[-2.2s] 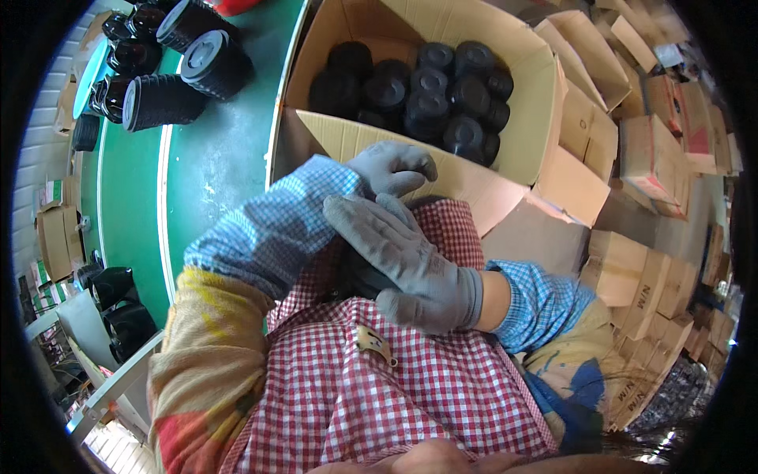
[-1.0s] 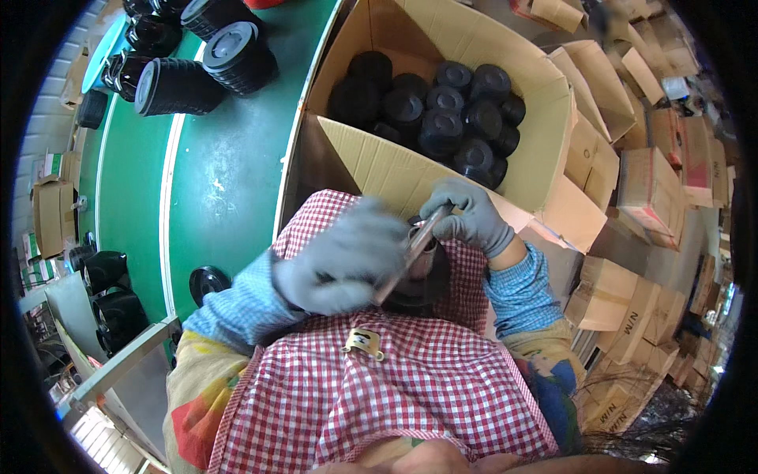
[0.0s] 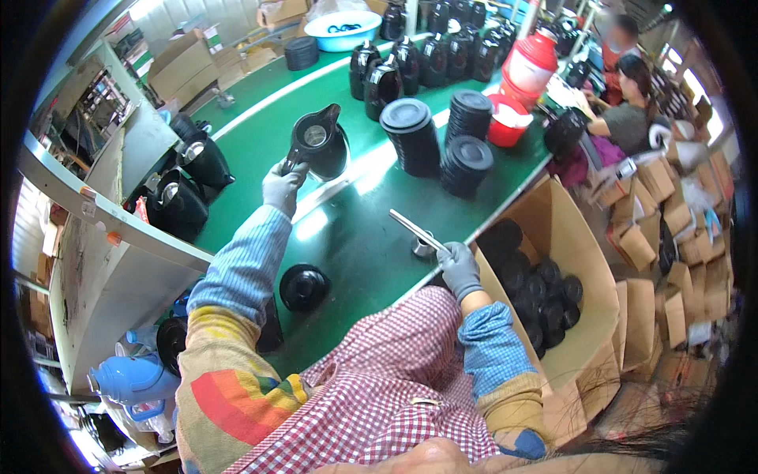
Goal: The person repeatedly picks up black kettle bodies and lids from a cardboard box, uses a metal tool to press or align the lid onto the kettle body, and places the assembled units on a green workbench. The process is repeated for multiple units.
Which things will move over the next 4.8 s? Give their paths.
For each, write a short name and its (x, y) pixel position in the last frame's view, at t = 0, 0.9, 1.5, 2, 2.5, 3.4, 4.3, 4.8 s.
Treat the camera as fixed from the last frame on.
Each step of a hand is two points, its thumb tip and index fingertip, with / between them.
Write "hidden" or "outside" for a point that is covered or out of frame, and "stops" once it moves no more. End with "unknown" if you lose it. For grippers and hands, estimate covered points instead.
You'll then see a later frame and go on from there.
metal T-handle tool: (420, 237) (420, 230) (420, 230) (420, 230) (420, 230) (420, 230) (413, 223) (489, 368)
black kettle body: (320, 145) (345, 100) stops
black kettle body: (565, 130) (565, 130) (562, 131) (570, 154) (539, 299) (497, 351) (467, 398) (467, 398)
left hand: (304, 167)/(297, 157) (338, 177)/(339, 162) (355, 226)/(364, 204) (357, 220)/(367, 199) (478, 313)/(494, 327) (447, 355)/(468, 339) (382, 212)/(398, 190) (476, 356)/(480, 340)
right hand: (440, 251)/(443, 252) (544, 197)/(555, 184) (564, 132)/(586, 108) (578, 170)/(587, 165) (529, 349)/(543, 335) (521, 435)/(536, 424) (515, 380)/(526, 364) (510, 379)/(516, 355)

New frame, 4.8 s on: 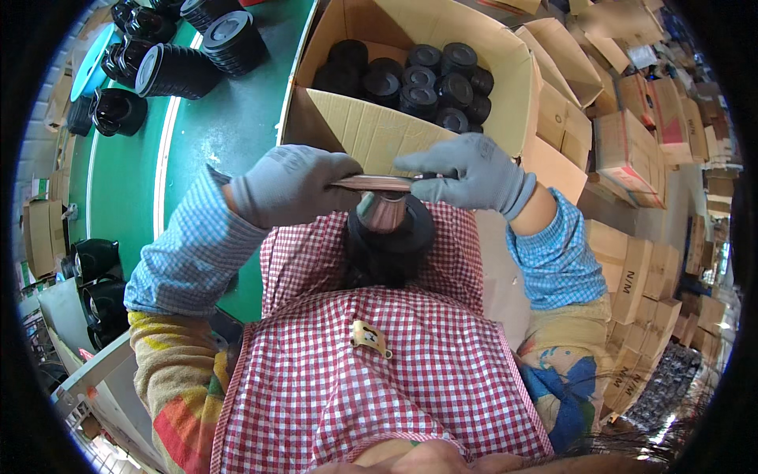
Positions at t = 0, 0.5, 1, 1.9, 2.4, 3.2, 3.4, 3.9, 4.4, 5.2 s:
metal T-handle tool: (381, 194) (398, 203) (397, 208) (393, 181) (400, 185) (404, 192) (425, 188) (404, 189) (407, 173) (375, 119)
black kettle body: (388, 243) (388, 243) (388, 243) (388, 243) (388, 243) (388, 243) (388, 243) (388, 243) (388, 243) (175, 150)
left hand: (352, 194)/(349, 174) (373, 203)/(375, 184) (375, 205)/(373, 195) (452, 283)/(462, 251) (447, 279)/(445, 263) (396, 220)/(386, 197) (411, 221)/(400, 203) (381, 179)/(381, 177) (309, 186)/(316, 155) (191, 188)/(187, 171)
right hand: (417, 188)/(404, 156) (427, 206)/(418, 191) (421, 219)/(417, 211) (460, 148)/(378, 151) (387, 149)/(386, 177) (391, 179)/(391, 186) (391, 154)/(360, 163) (414, 204)/(387, 158) (436, 181)/(427, 156) (389, 134)/(383, 108)

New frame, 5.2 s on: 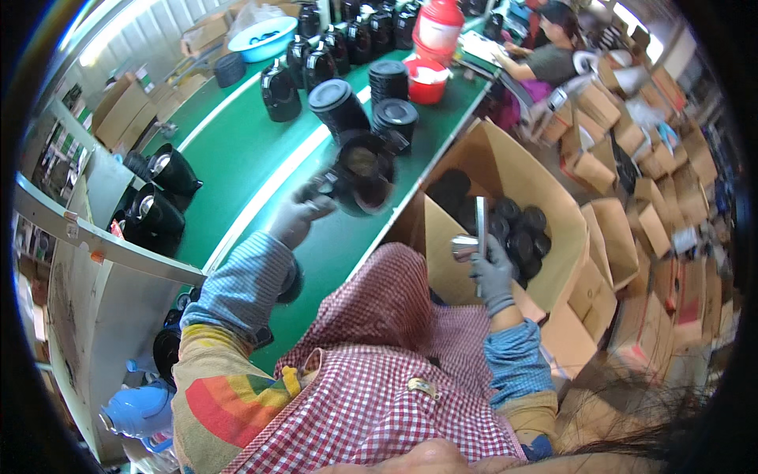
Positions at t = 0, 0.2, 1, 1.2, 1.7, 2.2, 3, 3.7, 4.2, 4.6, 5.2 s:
metal T-handle tool: (476, 241) (386, 193) (359, 196) stops
black kettle body: (361, 173) (276, 132) (302, 88) stops
black kettle body: (174, 169) (174, 169) (174, 169) (174, 169) (204, 140) (430, 240) (380, 241) (347, 233) (371, 244) (376, 275) (394, 296)
round black lid: (396, 114) (396, 114) (396, 114) (396, 114) (396, 114) (396, 114) (396, 114) (393, 114) (402, 203) (430, 270) (460, 302)
left hand: (327, 204)/(328, 190) (269, 152)/(268, 150) (290, 110)/(280, 106) (216, 131)/(199, 118) (212, 149)/(202, 135) (408, 272)/(420, 251) (358, 240)/(381, 224) (327, 234)/(345, 217) (369, 244)/(370, 220) (378, 267)/(394, 242) (370, 271)/(380, 255)
right hand: (473, 256)/(477, 236) (396, 217)/(400, 192) (464, 255)/(466, 249) (476, 269)/(477, 262) (455, 243)/(456, 229) (460, 232)/(458, 207) (404, 226)/(398, 198) (381, 123)/(401, 92) (402, 239)/(406, 161) (417, 318)/(430, 227) (456, 348)/(467, 261)

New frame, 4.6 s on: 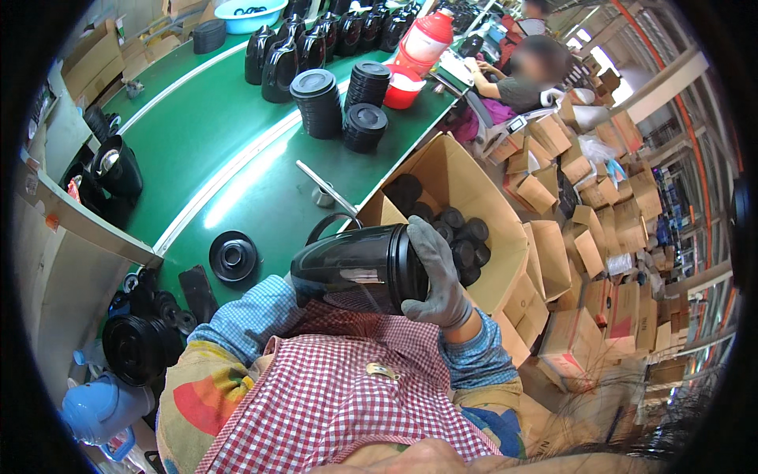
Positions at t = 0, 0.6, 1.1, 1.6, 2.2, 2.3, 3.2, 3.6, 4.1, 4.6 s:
black kettle body: (347, 269) (370, 292) (377, 285) (382, 299) (395, 291) (390, 297) (393, 273) (399, 297) (426, 282) (394, 323)
round black lid: (409, 267) (436, 299) (440, 294) (450, 311) (464, 310) (459, 314) (462, 296) (464, 326) (477, 275) (407, 304)
left hand: (341, 261)/(357, 238) (338, 264)/(347, 250) (340, 269)/(357, 257) (358, 283)/(371, 270) (359, 274)/(370, 253) (355, 275)/(370, 257) (353, 249)/(361, 238) (364, 276)/(376, 260) (369, 297)/(386, 254) (307, 185)/(329, 155)
right hand: (399, 311)/(413, 228) (434, 339)/(443, 261) (445, 318)/(452, 254) (439, 345)/(457, 282) (442, 345)/(458, 286) (427, 367)/(469, 292) (468, 317)/(458, 267) (461, 332)/(474, 291) (466, 299)/(478, 274) (420, 316)/(414, 317)

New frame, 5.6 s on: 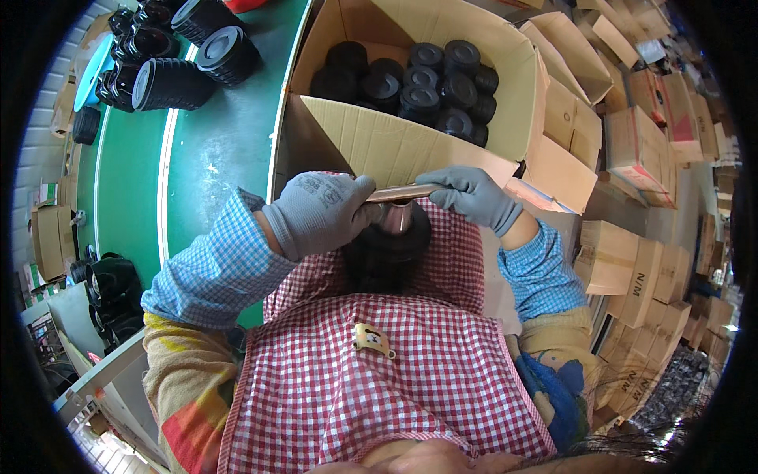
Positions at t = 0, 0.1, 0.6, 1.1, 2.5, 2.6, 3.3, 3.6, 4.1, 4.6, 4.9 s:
metal T-handle tool: (397, 201) (395, 205) (389, 210) (368, 170) (405, 195) (409, 190) (382, 167) (392, 177) (449, 152) (230, 143) (206, 148)
black kettle body: (386, 251) (386, 251) (386, 251) (386, 251) (386, 251) (386, 251) (386, 251) (386, 251) (367, 223) (121, 161) (122, 122)
round black lid: (391, 233) (391, 233) (391, 233) (391, 233) (391, 233) (391, 233) (391, 233) (391, 233) (368, 185) hidden hidden
left hand: (373, 207)/(360, 196) (368, 210)/(363, 194) (372, 188)/(365, 189) (440, 260)/(450, 231) (392, 229)/(387, 192) (393, 229)/(389, 193) (398, 164)/(396, 167) (346, 130)/(344, 115) (335, 252)/(357, 232) (133, 177)/(131, 175) (125, 128)/(126, 136)
right hand: (428, 199)/(418, 182) (427, 203)/(419, 188) (409, 213)/(375, 162) (432, 188)/(372, 148) (400, 172)/(394, 165) (399, 163)/(383, 160) (375, 236)/(347, 174) (411, 213)/(412, 156) (443, 161)/(447, 129) (274, 144)/(246, 123) (273, 135)/(266, 106)

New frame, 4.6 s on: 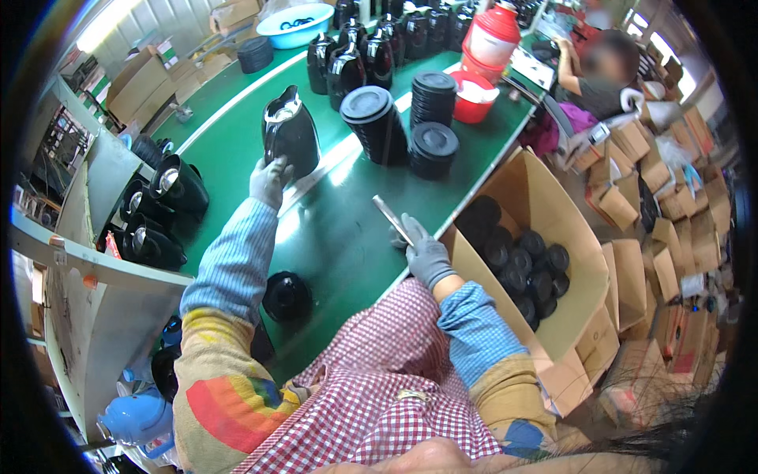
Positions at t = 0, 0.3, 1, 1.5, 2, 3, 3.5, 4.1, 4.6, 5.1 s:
black kettle body: (290, 136) (299, 98) (306, 90) stops
black kettle body: (180, 186) (180, 186) (181, 188) (431, 290) (505, 363) (354, 269) (370, 275) (393, 339) (418, 374) (430, 378)
round black lid: (435, 140) (435, 140) (435, 140) (435, 140) (435, 140) (430, 139) (442, 161) (455, 347) (482, 388) (494, 397)
left hand: (281, 157)/(278, 152) (294, 105)/(285, 110) (192, 193)/(179, 182) (379, 306)/(390, 290) (426, 329)/(443, 287) (359, 264)/(385, 248) (351, 269)/(378, 254) (380, 309)/(416, 290) (429, 356)/(441, 344) (427, 359)/(444, 347)
right hand: (413, 247)/(407, 214) (428, 246)/(435, 219) (485, 311)/(486, 298) (472, 357)/(513, 288) (507, 410)/(543, 369) (413, 158)/(443, 113) (431, 166)/(450, 128) (438, 398)/(462, 311) (457, 432)/(485, 360) (470, 440)/(507, 377)

